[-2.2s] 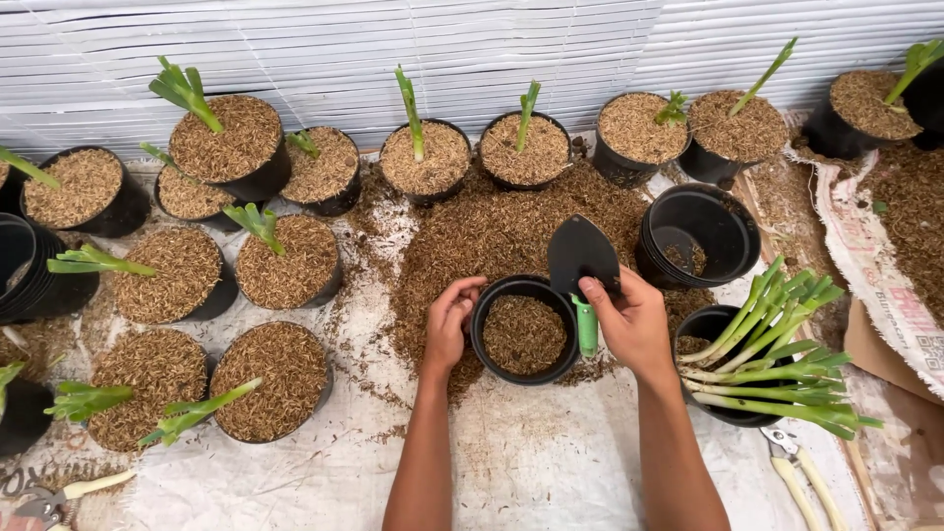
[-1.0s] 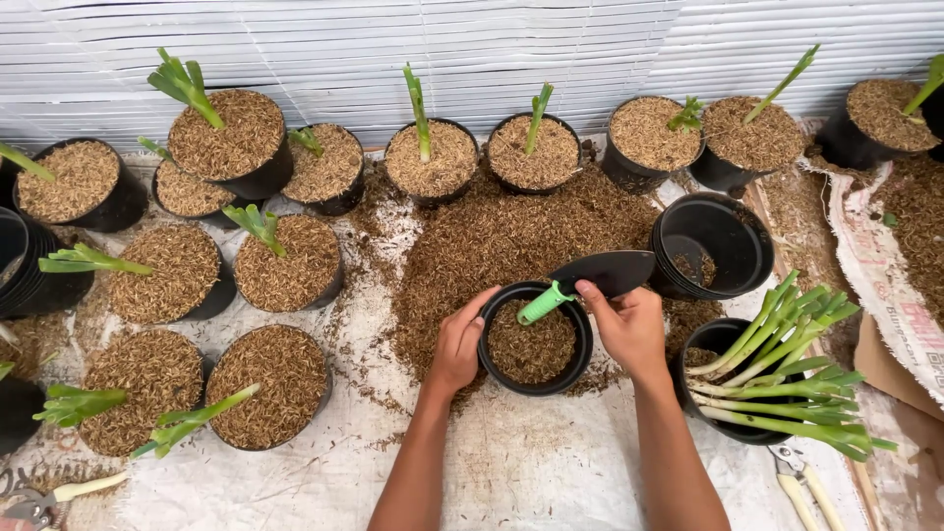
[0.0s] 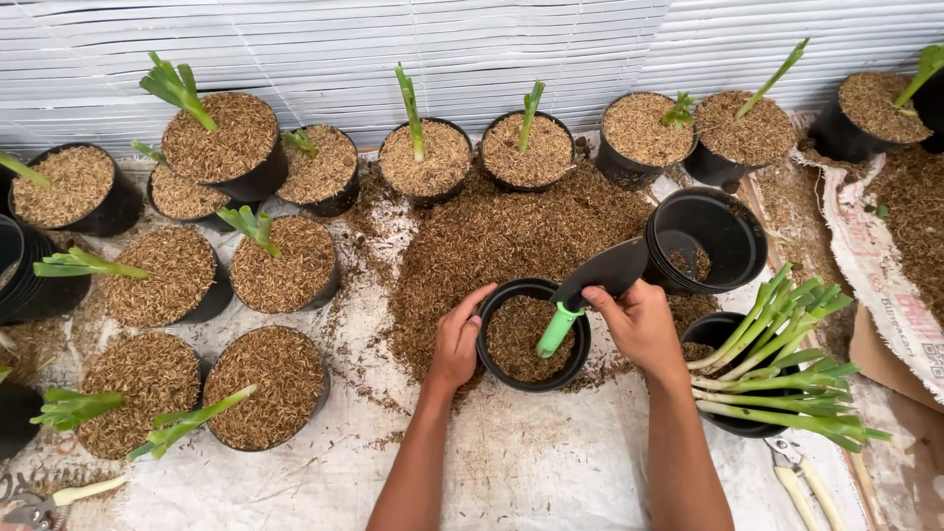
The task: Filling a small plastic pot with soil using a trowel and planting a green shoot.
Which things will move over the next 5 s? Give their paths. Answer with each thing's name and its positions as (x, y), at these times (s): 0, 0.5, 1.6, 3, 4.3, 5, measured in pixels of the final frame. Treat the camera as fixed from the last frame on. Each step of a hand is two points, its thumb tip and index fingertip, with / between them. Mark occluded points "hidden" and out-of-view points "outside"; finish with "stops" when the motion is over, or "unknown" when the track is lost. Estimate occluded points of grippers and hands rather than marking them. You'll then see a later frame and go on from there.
small black plastic pot with soil: (531, 335) (530, 335) (531, 331) (530, 318) stops
right hand: (598, 294)/(591, 278) (601, 293)/(599, 287) (602, 280)/(593, 273) (597, 274)/(590, 267) (593, 278)/(584, 273) (594, 281)/(584, 273)

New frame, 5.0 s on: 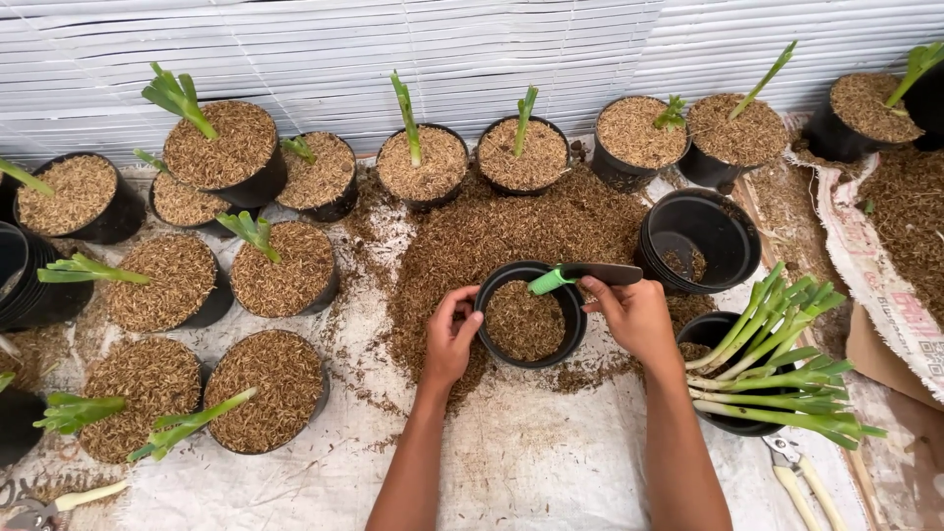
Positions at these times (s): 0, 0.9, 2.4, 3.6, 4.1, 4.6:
black trowel with green handle: (584, 274) (553, 296) (553, 306) (550, 311) stops
right hand: (588, 282)/(579, 274) (573, 299)/(556, 292) (567, 306)/(550, 299) (572, 309)/(553, 305) (557, 304)/(535, 301) (556, 312)/(539, 306)

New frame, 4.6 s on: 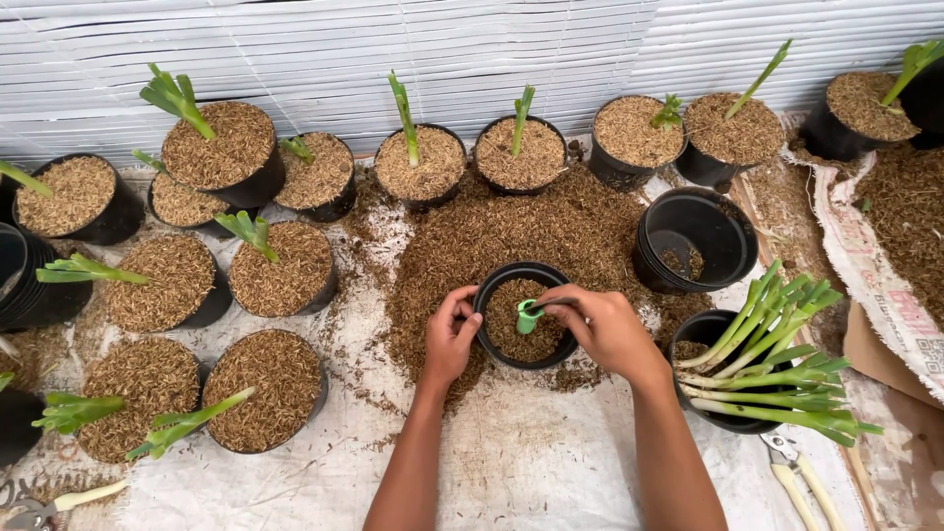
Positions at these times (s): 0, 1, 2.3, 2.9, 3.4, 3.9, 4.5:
black trowel with green handle: (541, 308) (550, 299) (595, 294) (578, 283) (570, 265) (578, 261) (592, 264)
right hand: (554, 310)/(536, 304) (569, 289)/(548, 282) (591, 287)/(596, 271) (567, 290)/(568, 271) (552, 279)/(556, 265) (564, 266)/(569, 256) (586, 271)/(591, 258)

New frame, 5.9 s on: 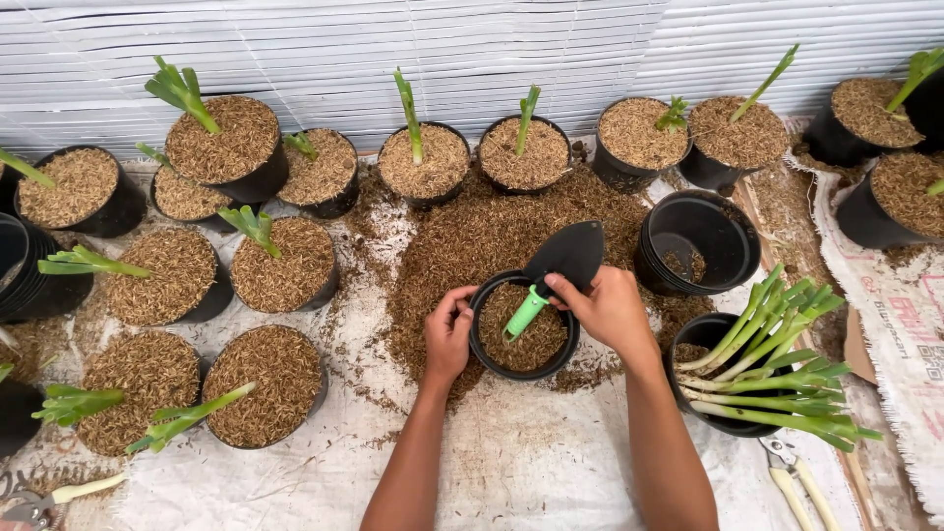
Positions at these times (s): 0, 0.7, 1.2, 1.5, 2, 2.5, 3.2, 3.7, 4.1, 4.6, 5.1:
black trowel with green handle: (558, 274) (551, 280) (559, 276) (559, 281) (582, 278) (591, 258) (588, 262) (584, 267) (576, 277) stops
right hand: (550, 280)/(552, 295) (545, 290)/(552, 304) (551, 280)/(555, 290) (551, 284)/(556, 296) (578, 278)/(598, 312) (587, 266)/(589, 283) (587, 263)/(586, 275) (581, 270)/(576, 271) (578, 276)/(568, 269) (580, 275)/(579, 286) (578, 279)/(573, 277)

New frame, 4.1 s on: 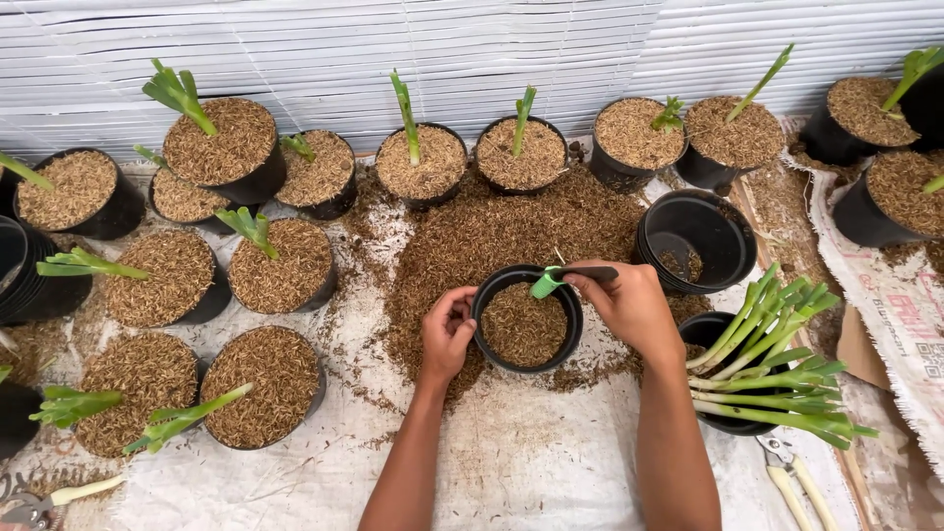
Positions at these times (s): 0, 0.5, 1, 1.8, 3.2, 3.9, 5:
black trowel with green handle: (571, 276) (571, 270) (568, 271) (556, 274) (541, 295) (603, 281) (601, 289)
right hand: (573, 275)/(563, 268) (575, 274)/(574, 285) (573, 278)/(569, 276) (567, 276)/(554, 269) (545, 297)/(533, 293) (607, 280)/(610, 246) (775, 319)/(813, 309)

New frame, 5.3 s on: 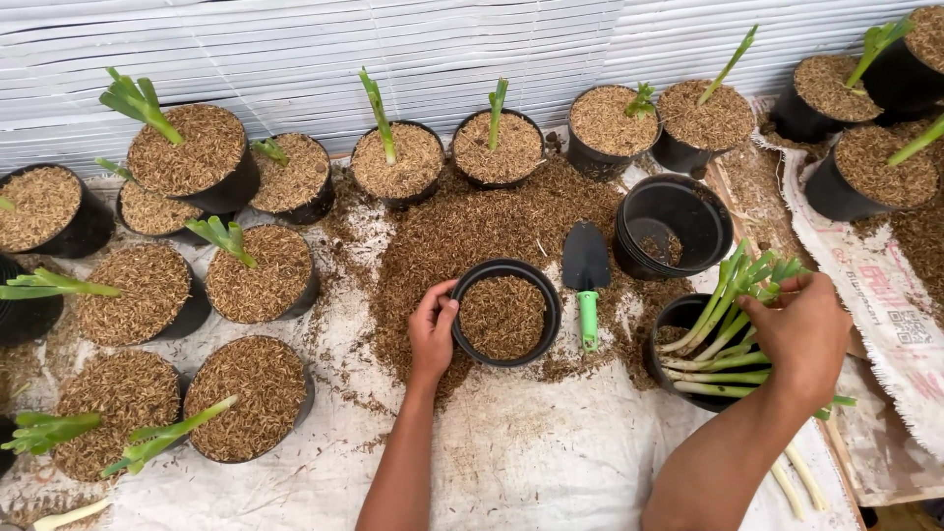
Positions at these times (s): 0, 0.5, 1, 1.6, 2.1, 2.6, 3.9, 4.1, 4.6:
black trowel with green handle: (587, 279) (587, 279) (587, 279) (587, 279) (583, 276) (592, 267) (576, 252) (571, 276) (530, 248)
green onion shoot: hidden hidden (593, 249) (506, 290) (489, 288) stops
left hand: (454, 300)/(462, 285) (453, 300)/(461, 284) (455, 303)/(459, 286) (497, 313)/(488, 287) (496, 309)/(498, 293) (501, 300)/(504, 286) (503, 310)/(497, 301) stops
right hand: (741, 298)/(784, 293) (741, 275)/(754, 278) (600, 243)/(610, 233) (506, 295)/(497, 280) (571, 295)/(595, 286) (616, 299)/(619, 267) (610, 285)/(602, 259) (597, 299)/(587, 284) (550, 265)/(532, 254)

